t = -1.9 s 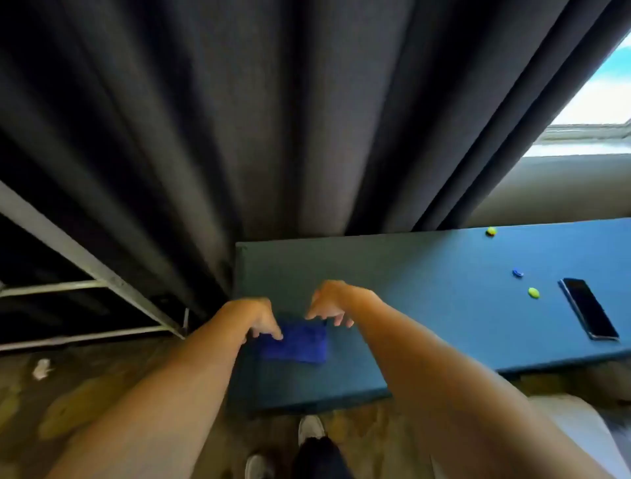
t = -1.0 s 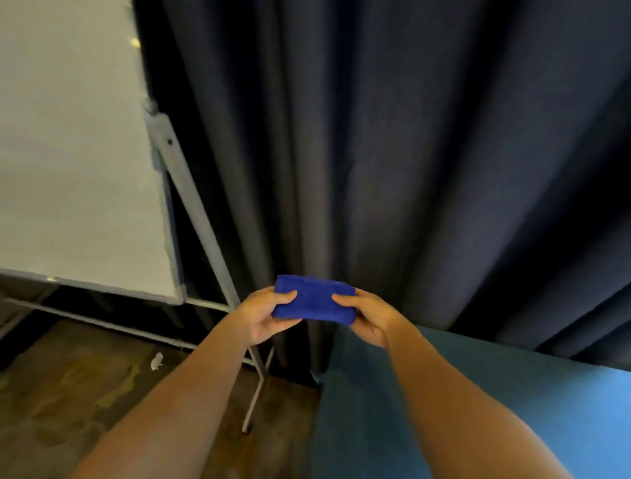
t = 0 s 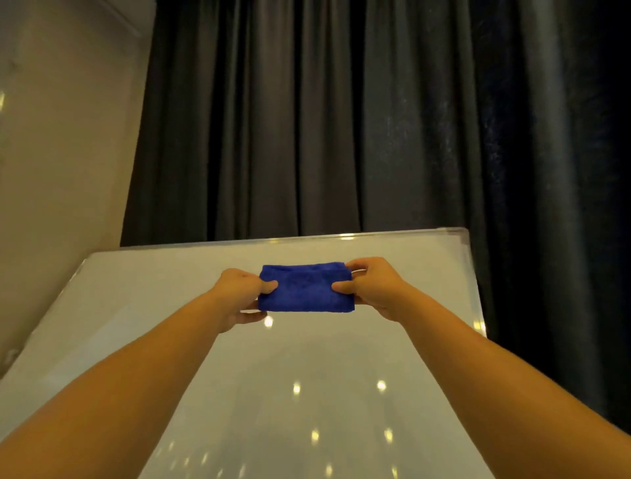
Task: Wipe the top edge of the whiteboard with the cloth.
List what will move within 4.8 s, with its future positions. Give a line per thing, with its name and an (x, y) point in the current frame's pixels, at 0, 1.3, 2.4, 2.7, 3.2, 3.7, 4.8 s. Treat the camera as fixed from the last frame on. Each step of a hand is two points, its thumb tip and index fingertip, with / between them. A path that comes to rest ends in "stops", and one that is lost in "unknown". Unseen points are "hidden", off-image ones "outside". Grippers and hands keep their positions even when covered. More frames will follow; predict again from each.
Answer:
blue cloth: (307, 287) (269, 233) (300, 235) (289, 236) (311, 234) (329, 233) (354, 230)
left hand: (279, 284)/(271, 284) (259, 227)/(257, 231) (260, 261)/(248, 241) (283, 255)/(258, 239) (312, 257)/(291, 234) (309, 263)/(293, 239) (331, 263)/(308, 242)
right hand: (332, 284)/(337, 271) (252, 255)/(261, 233) (282, 253)/(297, 231) (271, 256)/(284, 234) (298, 255)/(309, 234) (318, 256)/(330, 235) (331, 249)/(351, 230)

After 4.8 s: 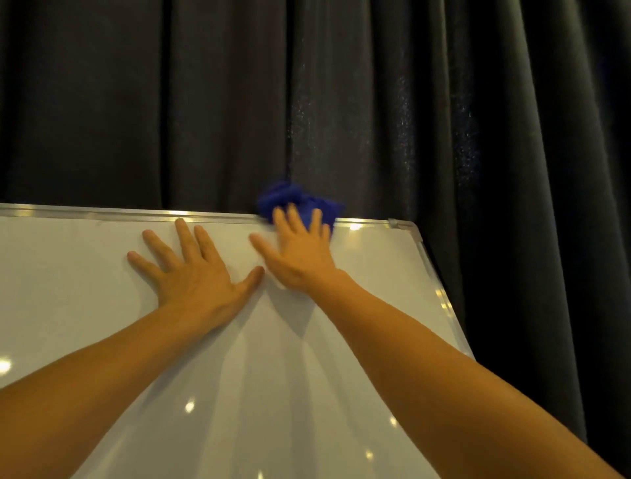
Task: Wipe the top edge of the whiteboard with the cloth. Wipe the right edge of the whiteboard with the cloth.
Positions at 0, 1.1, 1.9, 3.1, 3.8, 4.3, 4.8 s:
blue cloth: (299, 208) (397, 220) (452, 329) outside outside outside outside
left hand: (260, 265)/(196, 224) (388, 287)/(338, 233) (418, 356)/(394, 286) outside/(493, 444) outside outside outside
right hand: (254, 239)/(279, 209) (365, 241)/(386, 211) (425, 353)/(449, 324) outside outside outside outside

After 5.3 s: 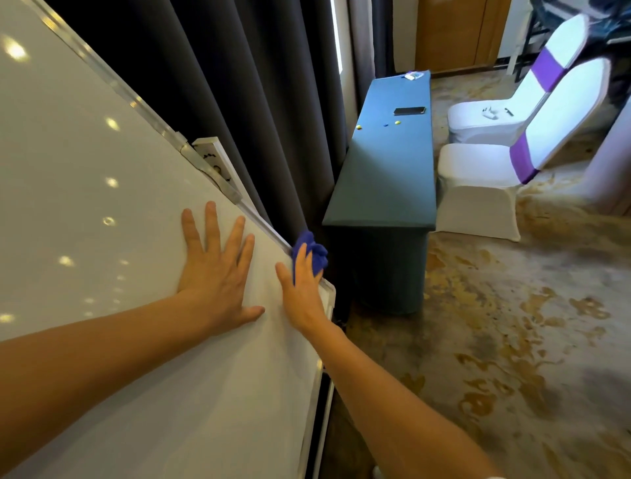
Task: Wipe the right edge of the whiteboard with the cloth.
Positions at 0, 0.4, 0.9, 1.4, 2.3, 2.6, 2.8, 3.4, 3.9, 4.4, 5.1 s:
blue cloth: (309, 257) (326, 290) (316, 380) (305, 460) outside outside outside hidden hidden hidden hidden
left hand: (270, 303)/(253, 225) (269, 305)/(254, 226) (270, 330)/(262, 251) (267, 401)/(264, 317) outside/(240, 467) outside outside unknown
right hand: (275, 262)/(306, 241) (285, 294)/(318, 285) (266, 411)/(311, 375) outside/(303, 455) outside outside outside unknown

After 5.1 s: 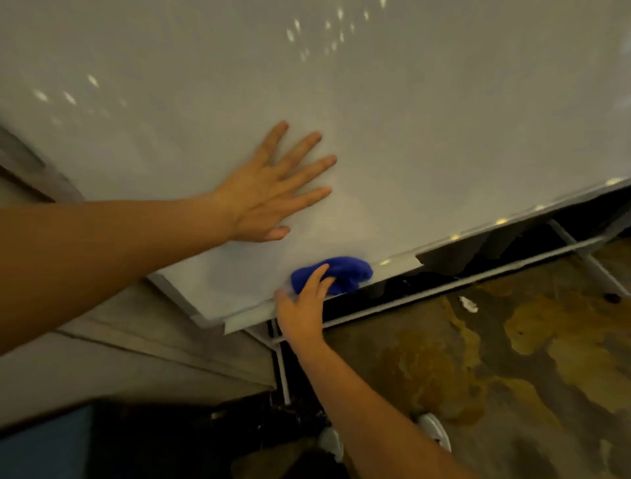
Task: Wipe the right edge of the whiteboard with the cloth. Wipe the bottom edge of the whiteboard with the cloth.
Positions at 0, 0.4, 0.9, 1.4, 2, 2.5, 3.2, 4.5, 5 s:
blue cloth: (331, 277) (307, 284) (287, 296) (269, 298) (248, 296) (253, 332) (196, 381) outside outside
left hand: (293, 228)/(331, 182) (238, 251)/(248, 188) (246, 316)/(193, 308) (232, 330)/(198, 349) (253, 309)/(272, 279) (241, 346)/(258, 312) (186, 414)/(198, 368) (131, 223)/(49, 226) (35, 81)/outside
right hand: (273, 288)/(322, 266) (307, 322)/(282, 286) (337, 320)/(288, 303) (288, 319)/(238, 305) (300, 300)/(250, 309) (296, 331)/(245, 346) (223, 392)/(183, 405) (67, 116)/outside outside

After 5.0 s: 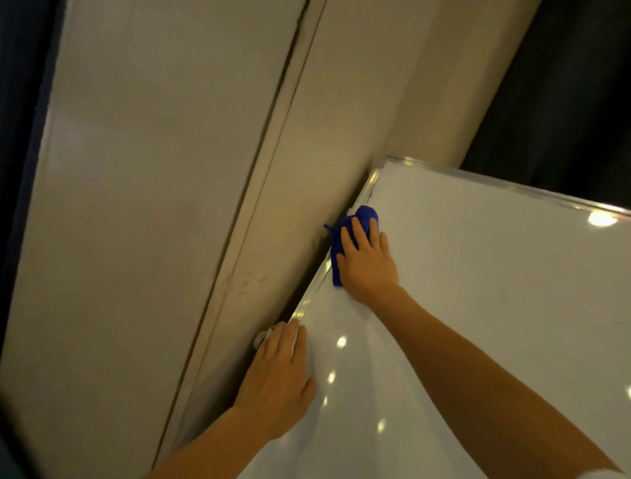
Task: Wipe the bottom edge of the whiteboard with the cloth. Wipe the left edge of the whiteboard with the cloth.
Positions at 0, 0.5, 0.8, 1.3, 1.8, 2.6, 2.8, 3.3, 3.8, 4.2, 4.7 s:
blue cloth: (353, 242) (372, 194) (406, 169) (466, 178) (622, 216) outside outside outside outside outside hidden
left hand: (318, 370)/(301, 319) (368, 278)/(346, 239) (391, 229)/(365, 194) (428, 179)/(414, 151) (568, 231)/(558, 190) outside outside outside outside outside unknown
right hand: (339, 257)/(348, 225) (361, 208)/(361, 183) (400, 183)/(397, 170) (466, 184)/(470, 160) (600, 225)/outside outside outside outside outside outside unknown

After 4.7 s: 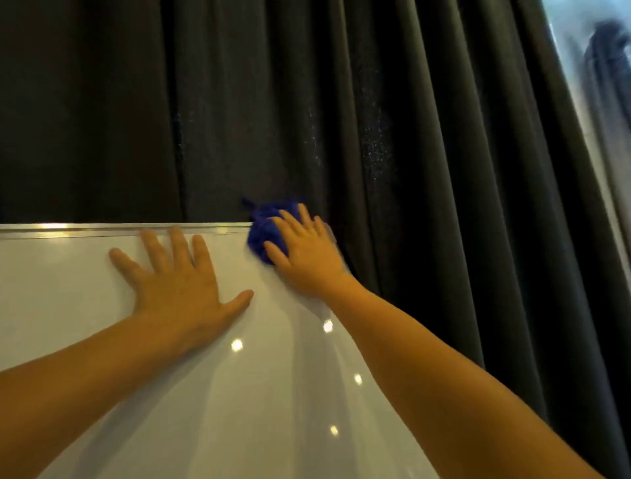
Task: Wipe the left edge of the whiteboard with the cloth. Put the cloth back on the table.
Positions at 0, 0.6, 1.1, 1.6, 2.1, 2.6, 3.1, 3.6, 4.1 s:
blue cloth: (274, 231) (374, 316) outside outside outside outside hidden outside outside
left hand: (250, 286)/(194, 232) (348, 328)/(309, 267) (449, 475)/(434, 400) outside outside outside unknown
right hand: (271, 244)/(278, 213) (370, 324)/(380, 316) outside outside outside unknown

